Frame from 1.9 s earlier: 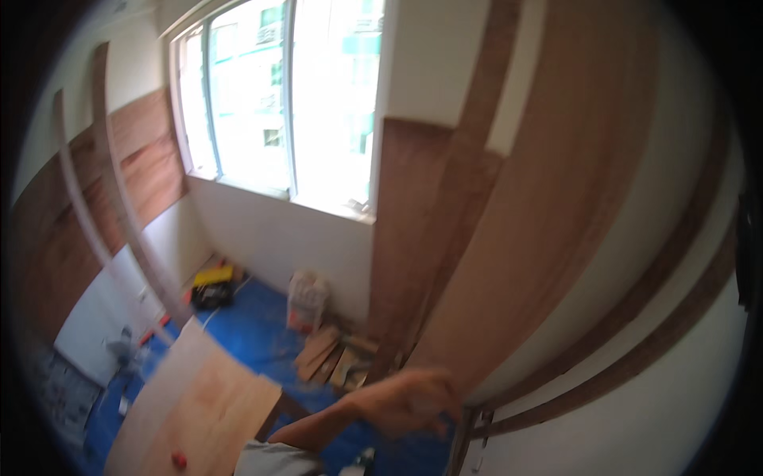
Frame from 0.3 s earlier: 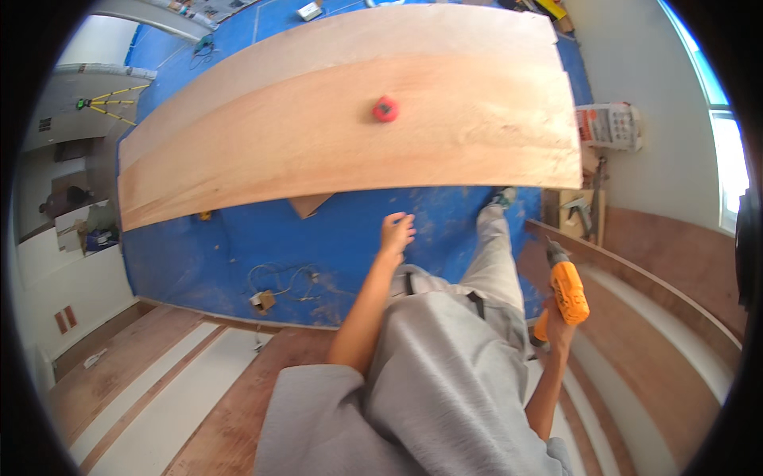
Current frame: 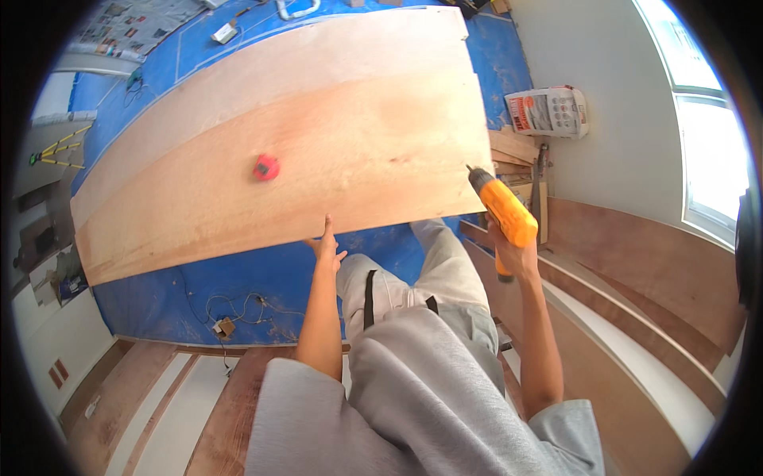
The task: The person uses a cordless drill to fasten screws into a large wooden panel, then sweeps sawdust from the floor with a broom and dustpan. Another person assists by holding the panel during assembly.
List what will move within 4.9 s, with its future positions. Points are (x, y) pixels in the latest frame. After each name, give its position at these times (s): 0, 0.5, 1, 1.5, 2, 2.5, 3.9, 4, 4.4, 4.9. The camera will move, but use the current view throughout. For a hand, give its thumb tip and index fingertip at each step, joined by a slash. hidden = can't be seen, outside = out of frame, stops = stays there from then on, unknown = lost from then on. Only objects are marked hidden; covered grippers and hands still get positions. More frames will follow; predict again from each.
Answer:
orange cordless drill: (505, 214) (507, 100) (508, 88) (501, 75) (495, 66) (499, 63) (233, 108) (249, 107) (267, 102) (236, 143)
left hand: (332, 216)/(306, 240) (348, 207)/(333, 225) (351, 212)/(338, 224) (351, 208)/(334, 223) (349, 206)/(323, 229) (348, 206)/(316, 242) (205, 230)/(207, 264) (205, 226)/(207, 259) (210, 224)/(208, 253) (217, 221)/(216, 250)
right hand: (494, 224)/(493, 213) (497, 112)/(496, 109) (499, 101)/(497, 99) (496, 89)/(495, 89) (490, 84)/(487, 80) (495, 80)/(492, 77) (234, 128)/(240, 118) (248, 126)/(254, 116) (263, 118)/(270, 111) (233, 157)/(242, 152)

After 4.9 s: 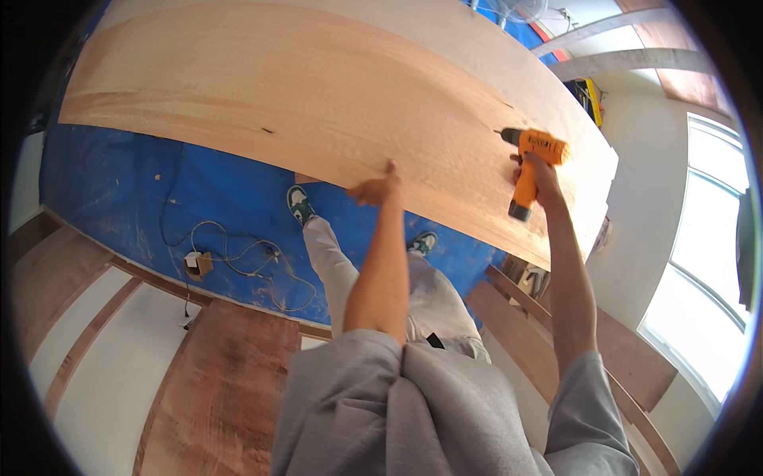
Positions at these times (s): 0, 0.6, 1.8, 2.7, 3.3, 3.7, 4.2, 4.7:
orange cordless drill: (539, 149) (382, 11) (360, 159) (105, 78) hidden hidden hidden hidden
left hand: (391, 163)/(352, 190) (205, 109)/(177, 146) (211, 121)/(193, 142) (109, 168)/(108, 164) (76, 86)/(68, 93) stops
right hand: (526, 153)/(521, 151) (367, 27)/(373, 25) (334, 166)/(342, 157) (97, 97)/(107, 74) unknown

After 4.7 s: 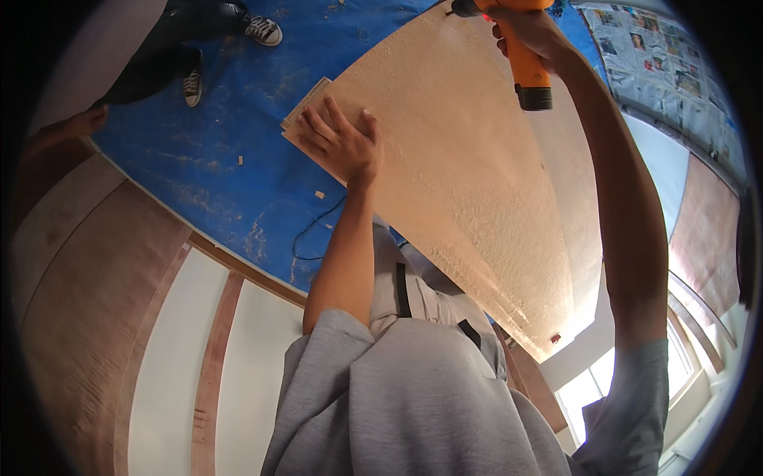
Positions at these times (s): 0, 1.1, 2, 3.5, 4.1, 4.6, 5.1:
orange cordless drill: (515, 17) (559, 64) (509, 343) (487, 319) (450, 266) (367, 175) (445, 65)
long plywood panel: (459, 167) (459, 167) (489, 226) (499, 161) stops
left hand: (366, 113)/(326, 97) (364, 111)/(325, 97) (346, 163)/(340, 164) (297, 309)/(292, 312) (255, 264)/(250, 267) (154, 155)/(153, 156) (106, 44)/(110, 49)
right hand: (487, 14)/(491, 15) (536, 76)/(536, 71) (502, 344)/(503, 340) (480, 325)/(480, 321) (437, 277)/(442, 270) (343, 185)/(348, 181) (455, 49)/(456, 51)

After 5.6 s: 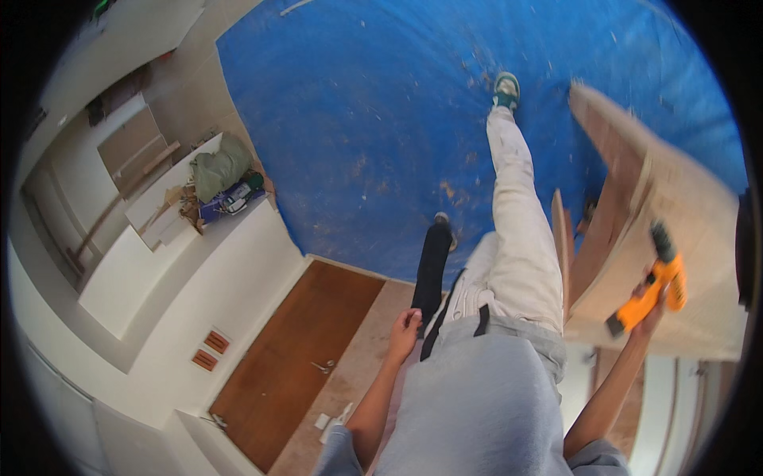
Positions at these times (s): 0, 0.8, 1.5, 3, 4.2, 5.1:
orange cordless drill: (663, 281) hidden outside hidden hidden hidden
left hand: (417, 313)/(419, 313) outside unknown

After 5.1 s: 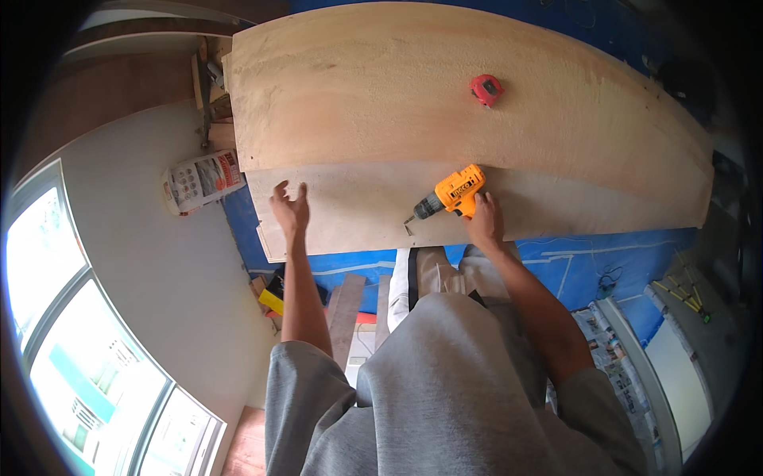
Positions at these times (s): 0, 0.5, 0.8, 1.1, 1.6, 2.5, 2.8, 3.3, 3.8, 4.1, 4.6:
red tape measure: (485, 89) (475, 86) (458, 116) (426, 159) (377, 226) stops
long plywood panel: (459, 95) (459, 95) (459, 95) (459, 95) (519, 111) (569, 126) (580, 131) (608, 145) (626, 140) (607, 111) (575, 33)
left hand: (304, 185)/(285, 182) (256, 158)/(237, 156) (261, 141)/(256, 159) (261, 141)/(254, 151) (256, 142)/(240, 155) (346, 117)/(323, 120) (361, 117)/(337, 119) (378, 115)/(353, 116) (364, 127)/(344, 131) (281, 164)/(275, 172) (190, 105)/(185, 138)
right hand: (465, 215)/(475, 196) (470, 93)/(485, 60) (460, 117)/(460, 117) (376, 233)/(375, 226) (505, 157)/(534, 160) (557, 179)/(541, 174) (579, 188)/(561, 180) (593, 204)/(577, 195) (627, 194)/(613, 190) (645, 151)/(633, 150) (679, 72)/(672, 71)

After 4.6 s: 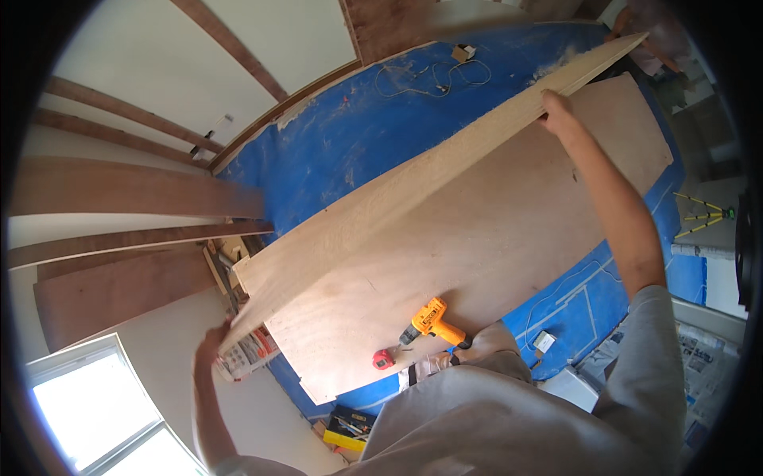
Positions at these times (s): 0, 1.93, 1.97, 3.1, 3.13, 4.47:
long plywood panel: (429, 173) (458, 145) (458, 144) (440, 194) (448, 196) (466, 100)
left hand: (228, 317)/(231, 336) (370, 236)/(344, 202) (368, 234)/(343, 202) (262, 302)/(264, 318) (264, 305)/(267, 322) (428, 342)/(426, 341)
right hand: (541, 90)/(538, 92) (491, 163)/(489, 166) (491, 165)/(489, 169) (517, 219)/(517, 219) (520, 225)/(523, 225) (551, 353)/(555, 350)

